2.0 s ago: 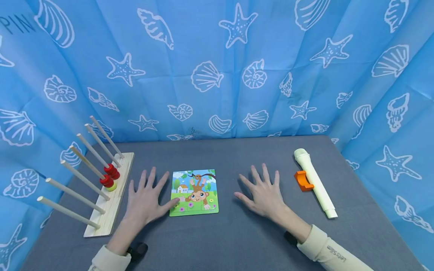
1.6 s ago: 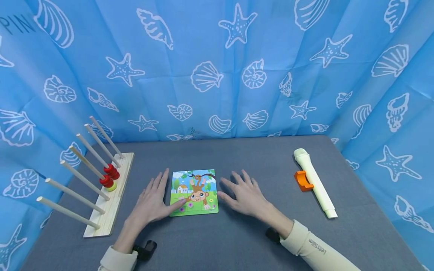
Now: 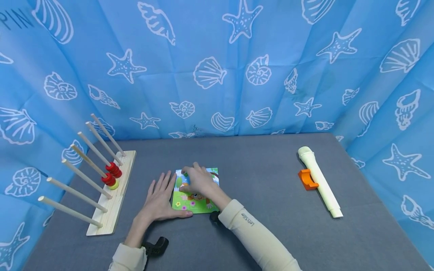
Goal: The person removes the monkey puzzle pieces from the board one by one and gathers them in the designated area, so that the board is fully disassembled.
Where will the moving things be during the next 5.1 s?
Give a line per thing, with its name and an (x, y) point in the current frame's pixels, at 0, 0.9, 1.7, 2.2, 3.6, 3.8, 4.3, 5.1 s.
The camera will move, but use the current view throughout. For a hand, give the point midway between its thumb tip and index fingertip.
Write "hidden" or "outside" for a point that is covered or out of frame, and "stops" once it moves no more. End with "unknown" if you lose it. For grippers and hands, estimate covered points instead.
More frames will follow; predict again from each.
corner puzzle piece with green tree: (181, 178) (182, 177) (182, 177) (182, 177) (182, 176) (182, 176) (183, 175) (193, 174)
right hand: (184, 181) (184, 181) (184, 182) (184, 182) (186, 179) (187, 178) (187, 177) (196, 174)

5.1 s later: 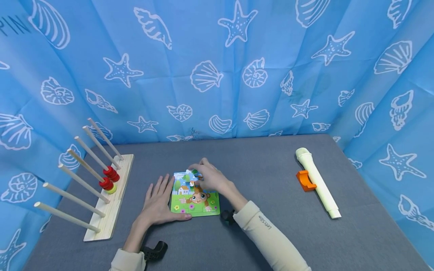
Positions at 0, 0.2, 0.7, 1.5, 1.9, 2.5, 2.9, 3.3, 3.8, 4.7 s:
corner puzzle piece with green tree: (191, 177) (199, 175) (214, 173) (221, 171) stops
right hand: (194, 176) (201, 175) (216, 173) (225, 171) (228, 171) (228, 171) (227, 170) (217, 171) (205, 176) (192, 185)

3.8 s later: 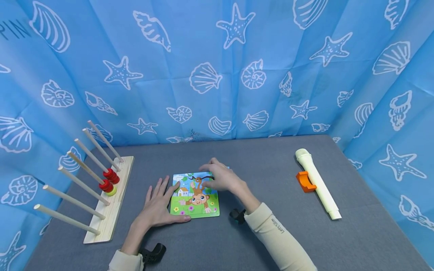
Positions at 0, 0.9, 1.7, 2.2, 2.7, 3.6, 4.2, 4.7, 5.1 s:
puzzle piece with orange monkey tail: (195, 181) (195, 181) (193, 182) (193, 181) (193, 181) (193, 181) (195, 179) (209, 175) (231, 171)
right hand: (204, 178) (192, 186) (192, 186) (192, 183) (192, 183) (195, 181) (197, 179) (212, 173) (233, 170)

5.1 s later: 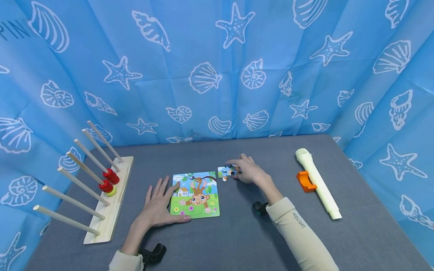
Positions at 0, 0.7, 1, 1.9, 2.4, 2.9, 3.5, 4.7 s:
puzzle piece with orange monkey tail: (231, 172) (240, 170) stops
right hand: (234, 170) (241, 171) (240, 171) (239, 169) (229, 169) (216, 174) (206, 186) (207, 189)

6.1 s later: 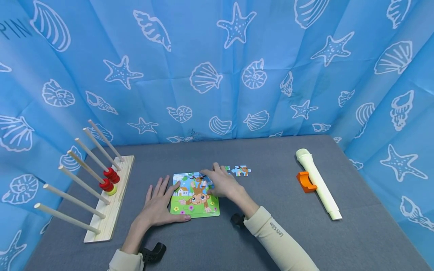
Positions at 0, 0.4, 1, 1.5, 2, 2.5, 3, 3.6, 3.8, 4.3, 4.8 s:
corner puzzle piece with brown branch: (207, 180) (207, 180) (206, 180) (207, 179) (220, 174) (240, 170) (257, 168) stops
right hand: (206, 182) (208, 181) (210, 180) (210, 177) (223, 172) (244, 167) (260, 167) (259, 168) (257, 169) (253, 167) (224, 172)

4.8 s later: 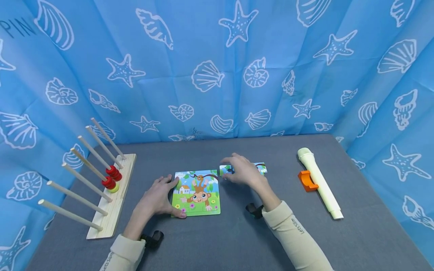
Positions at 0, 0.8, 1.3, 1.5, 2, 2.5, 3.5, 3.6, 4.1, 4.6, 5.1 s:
edge puzzle piece with little house: (182, 193) (182, 193) (181, 193) (181, 193) (181, 193) (181, 193) (181, 192) (181, 192) (193, 189) (214, 186) (226, 186)
right hand: (225, 171) (186, 193) (185, 196) (185, 196) (185, 196) (185, 196) (185, 194) (185, 194) (194, 190) (217, 187) (228, 187)

